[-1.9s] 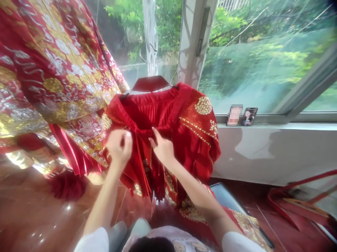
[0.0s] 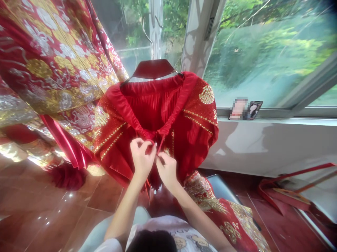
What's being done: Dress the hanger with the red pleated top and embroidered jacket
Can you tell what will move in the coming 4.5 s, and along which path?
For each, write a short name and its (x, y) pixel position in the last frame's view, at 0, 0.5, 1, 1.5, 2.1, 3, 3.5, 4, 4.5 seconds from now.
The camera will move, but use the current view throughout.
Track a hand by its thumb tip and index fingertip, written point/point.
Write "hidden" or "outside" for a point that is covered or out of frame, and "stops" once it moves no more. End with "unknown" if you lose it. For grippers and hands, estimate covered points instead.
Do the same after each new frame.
red pleated drawstring top: (158, 134) (157, 134) (155, 133) (154, 133) (156, 133) (157, 140) stops
left hand: (153, 144)/(152, 145) (152, 145)/(155, 145) (151, 143)/(144, 141) (140, 149)/(139, 149) (95, 175)/(95, 165) (120, 131)/(117, 141) (121, 116)/(116, 113) (147, 122)/(148, 122) (130, 99)/(122, 96)
right hand: (157, 156)/(154, 161) (155, 156)/(153, 160) (156, 156)/(155, 162) (152, 156)/(151, 162) (150, 155)/(151, 162) (176, 133)/(172, 130) (177, 116)/(176, 117) (168, 114)/(165, 119) (187, 89)/(184, 90)

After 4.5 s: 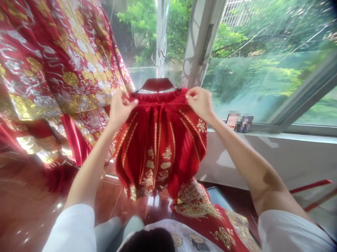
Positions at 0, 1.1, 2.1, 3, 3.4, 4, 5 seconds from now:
left hand: (139, 104)/(134, 101) (158, 107)/(157, 109) (151, 113)/(150, 115) (153, 108)/(147, 111) (151, 110)/(145, 114) (151, 106)/(146, 111) (156, 113)/(157, 115)
right hand: (184, 100)/(181, 100) (162, 107)/(156, 93) (171, 109)/(165, 95) (169, 101)/(169, 98) (177, 100)/(175, 96) (159, 113)/(157, 106) (164, 127)/(162, 131)

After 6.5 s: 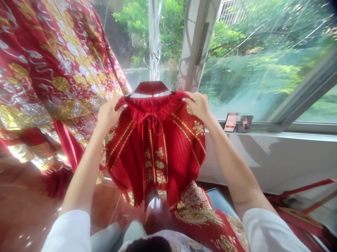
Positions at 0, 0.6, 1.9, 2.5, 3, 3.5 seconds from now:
red pleated drawstring top: (155, 146) (158, 142) (157, 133) stops
red jacket with gold embroidery: (204, 218) (204, 218) (203, 217) (195, 211) (157, 207) (110, 204)
left hand: (125, 105)/(124, 96) (126, 103)/(125, 105) (162, 183)/(163, 182) (166, 190)/(168, 191) unknown
right hand: (184, 97)/(183, 99) (183, 91)/(185, 97) (194, 193)/(198, 178) (188, 198)/(181, 194) unknown

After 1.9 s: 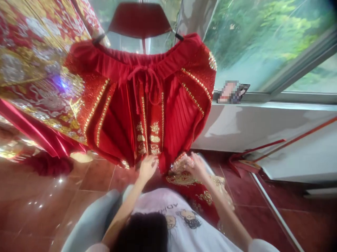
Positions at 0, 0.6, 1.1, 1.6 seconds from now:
red jacket with gold embroidery: (195, 185) (188, 181) (154, 187) (97, 197)
left hand: (154, 160)/(156, 157) (158, 164)/(160, 164) unknown
right hand: (185, 163)/(189, 150) (181, 171)/(174, 168) unknown

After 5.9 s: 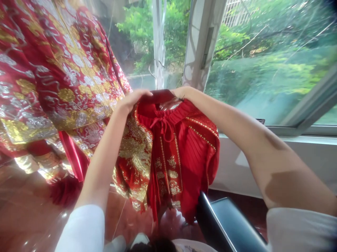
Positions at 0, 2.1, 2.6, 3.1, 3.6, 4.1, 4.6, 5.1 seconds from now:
red pleated drawstring top: (176, 155) (176, 155) (179, 148) (179, 145) (178, 153) (172, 174) stops
red jacket with gold embroidery: (134, 150) (129, 142) (134, 142) (139, 140) (144, 139) (148, 139) (153, 139) (156, 143)
left hand: (152, 95)/(155, 97) (178, 94)/(183, 92) (174, 88)/(179, 89) (179, 87)/(182, 88) (190, 84)/(181, 77) (203, 115)/(206, 100) (190, 115)/(199, 100) (183, 139)/(182, 139)
right hand: (161, 108)/(157, 106) (179, 101)/(176, 100) (196, 89)/(191, 86) (206, 83)/(204, 89) (223, 96)/(221, 96) (230, 93)/(231, 92) (263, 85)/(255, 79) (195, 152)/(192, 136)

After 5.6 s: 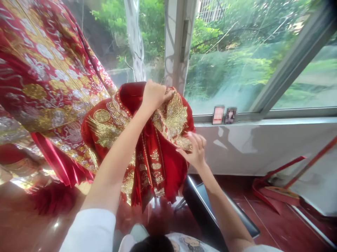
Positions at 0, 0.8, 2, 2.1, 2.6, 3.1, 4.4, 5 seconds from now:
red jacket with gold embroidery: (140, 133) (139, 138) (142, 134) (141, 133) (143, 136) (145, 137) (144, 140) (146, 137)
left hand: (172, 89)/(163, 95) (156, 101)/(155, 103) (162, 101)/(160, 93) (157, 99)/(156, 93) (157, 104)/(152, 89) (156, 113)/(164, 103) (112, 102)/(113, 100) (110, 101)/(102, 107)
right hand: (177, 145)/(183, 131) (188, 100)/(189, 89) (175, 95)/(183, 104) (180, 90)/(191, 98) (188, 98)/(199, 103) (192, 113)/(198, 117) (171, 99)/(174, 97) (177, 99)/(179, 101)

